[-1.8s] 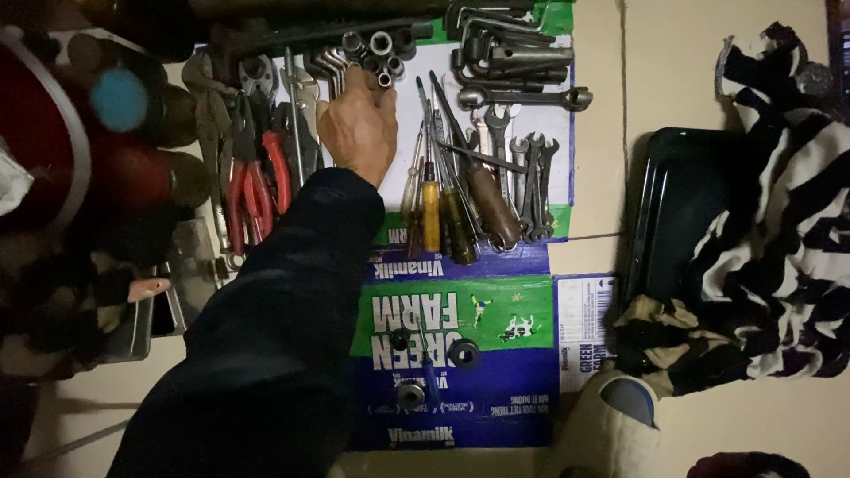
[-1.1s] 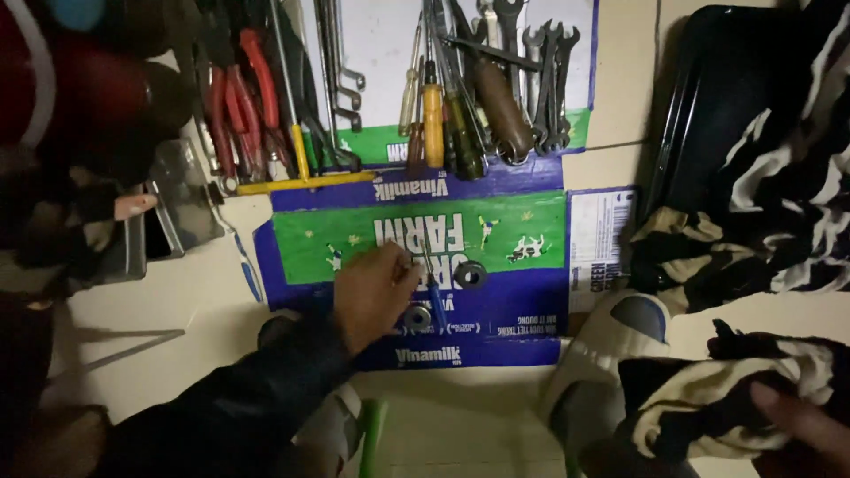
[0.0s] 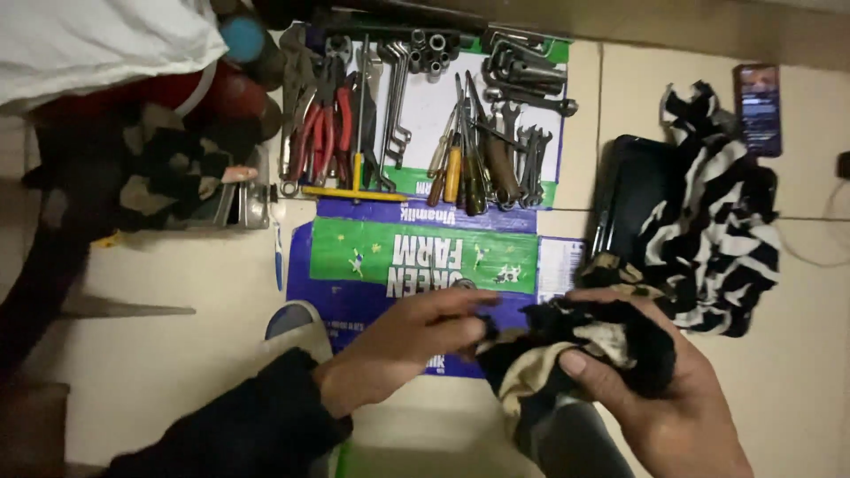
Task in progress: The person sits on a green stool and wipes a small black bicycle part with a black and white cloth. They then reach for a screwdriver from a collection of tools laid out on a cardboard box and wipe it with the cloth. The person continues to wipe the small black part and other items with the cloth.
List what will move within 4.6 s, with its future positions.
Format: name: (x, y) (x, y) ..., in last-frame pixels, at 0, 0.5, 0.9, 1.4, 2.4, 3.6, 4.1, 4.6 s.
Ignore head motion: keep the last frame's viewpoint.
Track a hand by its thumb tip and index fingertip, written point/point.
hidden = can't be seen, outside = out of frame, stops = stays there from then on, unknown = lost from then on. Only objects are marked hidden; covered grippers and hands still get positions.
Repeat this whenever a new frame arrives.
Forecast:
small black cylindrical bicycle part: (486, 327) hidden outside outside hidden outside outside outside
small black and cream cloth: (571, 361) outside outside outside outside outside outside outside
left hand: (473, 330)/(500, 305) outside outside (572, 475)/outside outside/(559, 442) outside/(631, 467) outside/(613, 462) outside/(612, 389)
right hand: (573, 368)/(576, 309) (731, 473)/(714, 435) outside outside outside/(596, 432) outside outside outside

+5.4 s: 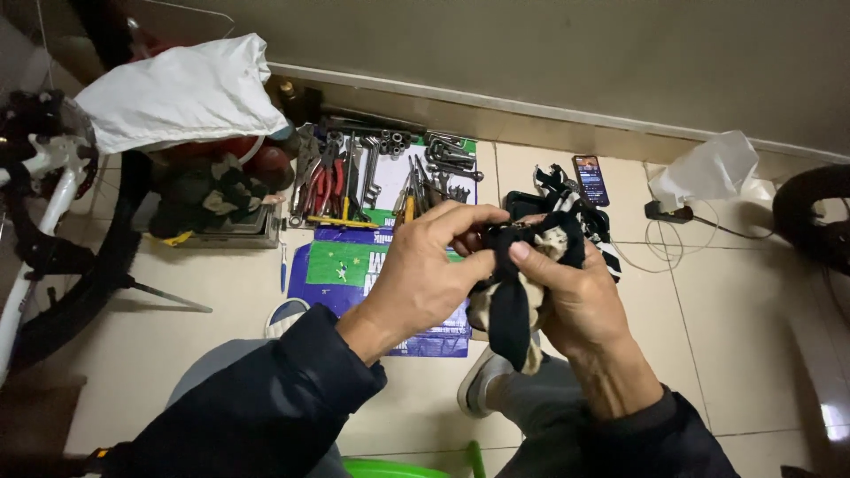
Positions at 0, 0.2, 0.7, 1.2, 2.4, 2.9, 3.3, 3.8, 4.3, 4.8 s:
small black cylindrical bicycle part: (489, 236) (484, 222) (484, 230) (497, 244) (506, 235) (511, 243) (508, 238) (511, 249) (510, 252) (494, 231)
small black and cream cloth: (522, 281) (539, 271) (499, 280) (514, 288) (511, 289) (516, 279) (512, 287) (516, 291) (515, 296) (506, 288)
left hand: (491, 259)/(505, 216) (491, 248)/(492, 203) (500, 250)/(492, 215) (504, 269)/(508, 228) (507, 249)/(504, 224) (500, 249)/(489, 234) (508, 260)/(496, 235) (515, 268)/(508, 243) (509, 271)/(515, 231) (476, 226)/(496, 216)
right hand: (519, 250)/(525, 226) (535, 239)/(554, 220) (553, 241)/(509, 203) (535, 240)/(533, 220) (524, 248)/(521, 231) (546, 238)/(542, 220) (532, 243)/(532, 221) (538, 233)/(540, 206) (535, 239)/(535, 211) (519, 250)/(521, 227)

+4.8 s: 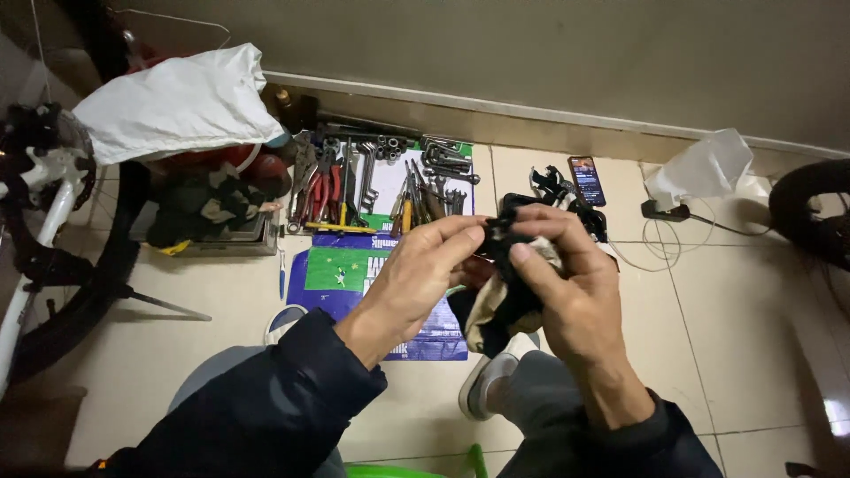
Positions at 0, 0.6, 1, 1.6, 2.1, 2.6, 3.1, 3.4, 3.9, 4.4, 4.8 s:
small black cylindrical bicycle part: (491, 236) (500, 239) (506, 248) (495, 258) (490, 261) (483, 248) (481, 246) (492, 252) (507, 259) (507, 244) (500, 251)
small black and cream cloth: (503, 292) (512, 300) (511, 325) (517, 307) (522, 311) (516, 311) (518, 304) (510, 312) (512, 328) (521, 307) (512, 323)
left hand: (474, 232)/(493, 222) (484, 238)/(491, 230) (503, 260)/(507, 228) (486, 242)/(502, 246) (487, 245)/(499, 245) (472, 229)/(483, 232) (474, 223)/(480, 234) (483, 227)/(487, 242) (502, 262)/(508, 242) (495, 249)/(509, 246) (489, 245)/(499, 251)
right hand: (516, 255)/(517, 232) (497, 280)/(503, 241) (526, 271)/(524, 243) (543, 262)/(536, 238) (554, 254)/(542, 239) (534, 259)/(539, 259) (540, 255)/(534, 241) (487, 288)/(489, 261) (512, 297)/(505, 280) (522, 264)/(525, 256) (513, 276)/(519, 258)

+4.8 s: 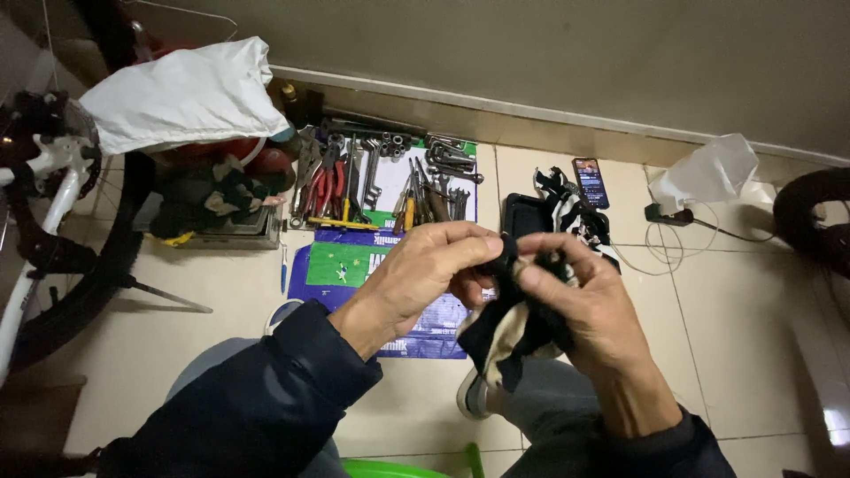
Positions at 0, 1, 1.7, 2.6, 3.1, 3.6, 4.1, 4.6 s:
small black cylindrical bicycle part: (505, 250) (507, 249) (501, 276) (499, 275) (513, 273) stops
small black and cream cloth: (515, 323) (509, 319) (509, 324) (496, 341) (507, 353) stops
left hand: (494, 243)/(504, 250) (495, 241)/(501, 241) (493, 263)/(494, 273) (491, 269)/(487, 277) (510, 294)/(506, 275) (504, 263)/(499, 303) (505, 291)/(503, 279) (507, 288)/(506, 285)
right hand: (518, 275)/(524, 257) (511, 285)/(520, 262) (514, 306)/(502, 279) (499, 317)/(486, 291) (523, 309)/(516, 286) (518, 313)/(508, 297) stops

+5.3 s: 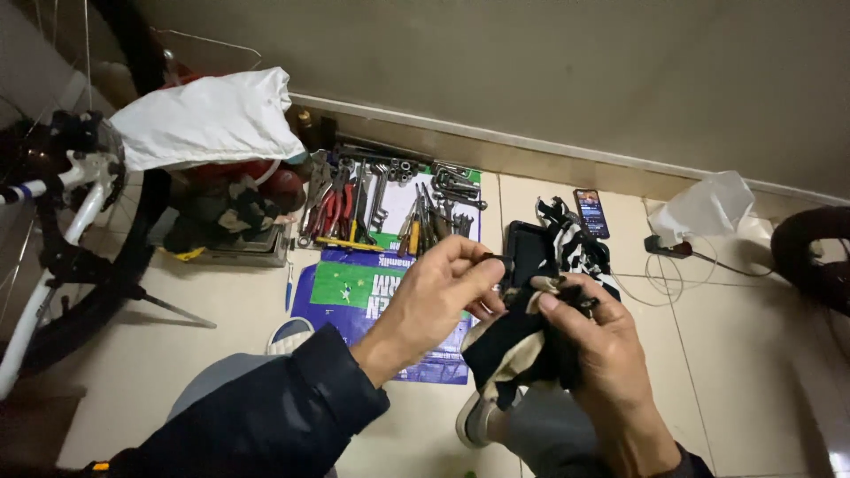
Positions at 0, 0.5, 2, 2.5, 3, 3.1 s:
small black and cream cloth: (526, 343) (521, 343) (528, 323) (531, 318) stops
left hand: (495, 273)/(496, 267) (502, 286)/(505, 280) (500, 281)/(496, 262) (504, 301)/(512, 270) (491, 282)/(503, 258) (493, 285)/(508, 266)
right hand: (548, 306)/(544, 283) (545, 305)/(544, 286) (567, 292)/(558, 261) (547, 303)/(548, 286) (565, 290)/(571, 275) (558, 289)/(559, 270)

